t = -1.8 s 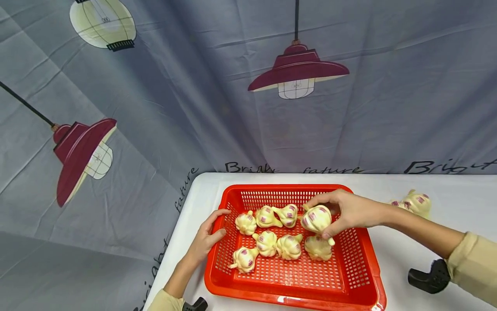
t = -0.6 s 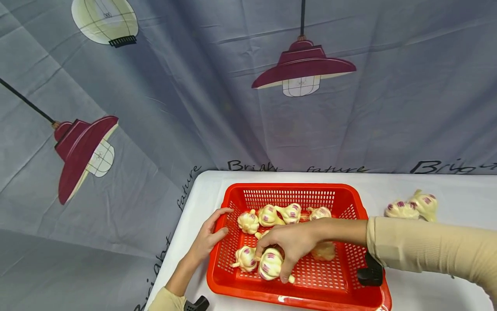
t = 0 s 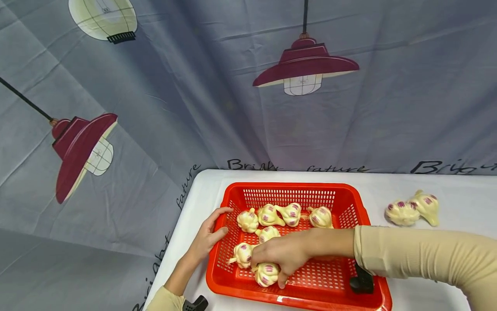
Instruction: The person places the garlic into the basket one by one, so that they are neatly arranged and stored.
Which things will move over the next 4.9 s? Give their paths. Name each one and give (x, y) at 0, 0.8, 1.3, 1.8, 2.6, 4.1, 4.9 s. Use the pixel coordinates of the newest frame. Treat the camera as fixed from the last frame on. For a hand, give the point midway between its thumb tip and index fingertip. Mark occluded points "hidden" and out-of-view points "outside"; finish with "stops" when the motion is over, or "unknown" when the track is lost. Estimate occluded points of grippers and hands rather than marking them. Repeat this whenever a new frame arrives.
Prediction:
right hand: (272, 280) (264, 273) (266, 262) (289, 234) (359, 206) (475, 231) (440, 200)

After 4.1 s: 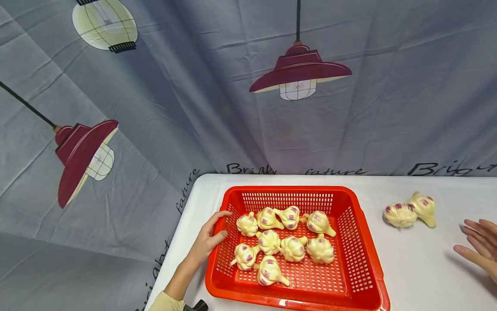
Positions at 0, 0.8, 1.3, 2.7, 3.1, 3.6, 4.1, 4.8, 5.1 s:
cream garlic bulb with purple marks: (422, 206) (422, 206) (422, 205) (423, 166) (408, 151) (336, 189) (312, 222) (304, 267) (303, 273)
right hand: (473, 230) (437, 200) (423, 198) (424, 165) (410, 152) (341, 190) (316, 226) (309, 273) (306, 280)

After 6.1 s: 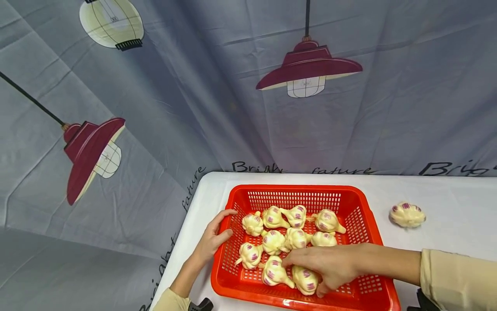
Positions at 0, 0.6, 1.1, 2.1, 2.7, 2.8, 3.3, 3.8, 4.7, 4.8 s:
cream garlic bulb with purple marks: (407, 215) (407, 215) (407, 215) (407, 215) (407, 215) (407, 215) (407, 215) (407, 216) (411, 206) (411, 201)
right hand: (305, 283) (301, 242) (338, 220) (428, 227) (459, 247) (457, 244) (428, 220) (409, 215) (412, 206) (413, 202)

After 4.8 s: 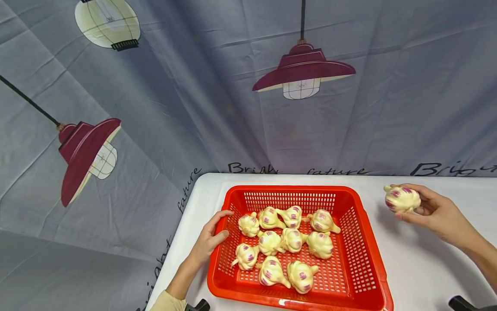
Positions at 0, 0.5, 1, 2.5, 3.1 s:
cream garlic bulb with purple marks: (402, 200) (396, 192) (369, 220) (331, 274) hidden
right hand: (404, 202) (398, 196) (373, 221) (336, 276) unknown

